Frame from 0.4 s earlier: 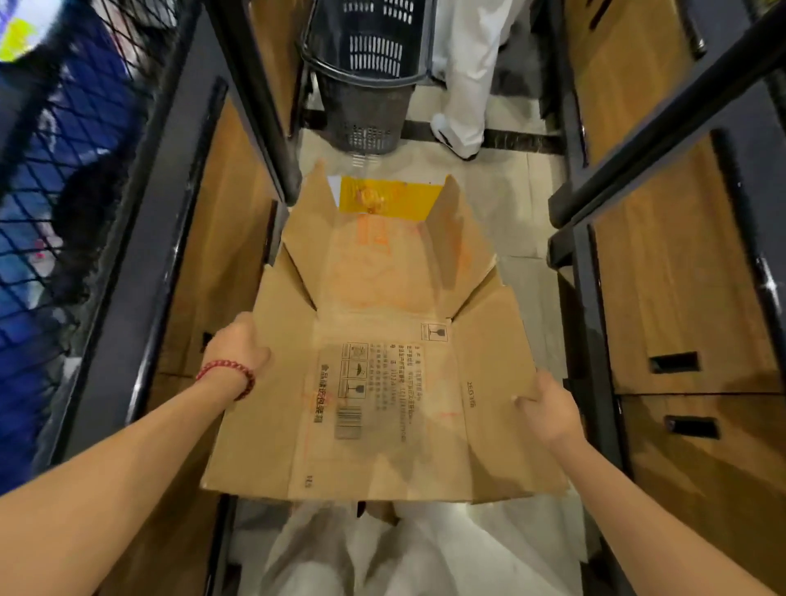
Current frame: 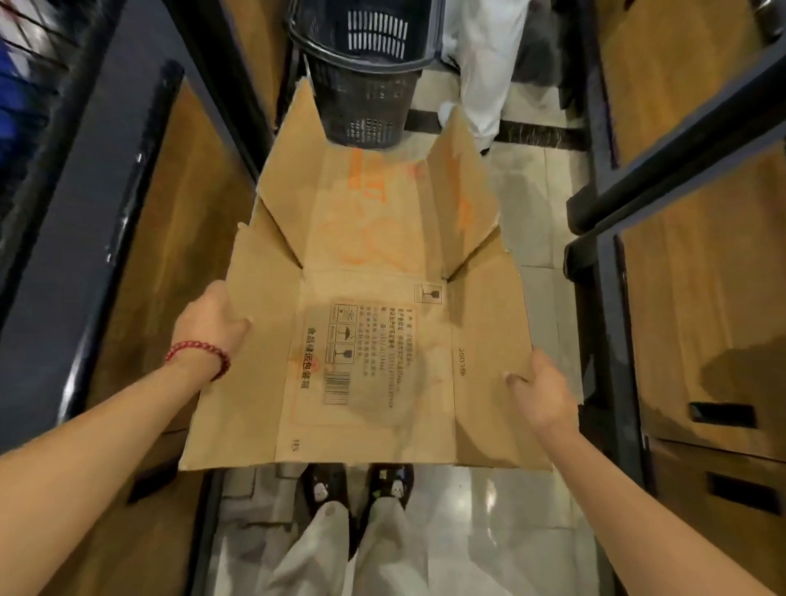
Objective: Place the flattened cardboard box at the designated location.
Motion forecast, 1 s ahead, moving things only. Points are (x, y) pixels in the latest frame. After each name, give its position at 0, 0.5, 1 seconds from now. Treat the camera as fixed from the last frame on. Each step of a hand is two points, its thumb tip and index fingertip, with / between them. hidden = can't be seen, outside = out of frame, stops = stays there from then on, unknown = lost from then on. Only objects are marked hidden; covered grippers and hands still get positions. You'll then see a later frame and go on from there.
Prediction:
flattened brown cardboard box: (370, 299) (365, 322) (367, 298)
left hand: (253, 311)/(238, 301) (289, 349)/(278, 342) (300, 321)/(291, 312)
right hand: (510, 369)/(516, 358) (450, 376)/(455, 373) (438, 356)/(444, 357)

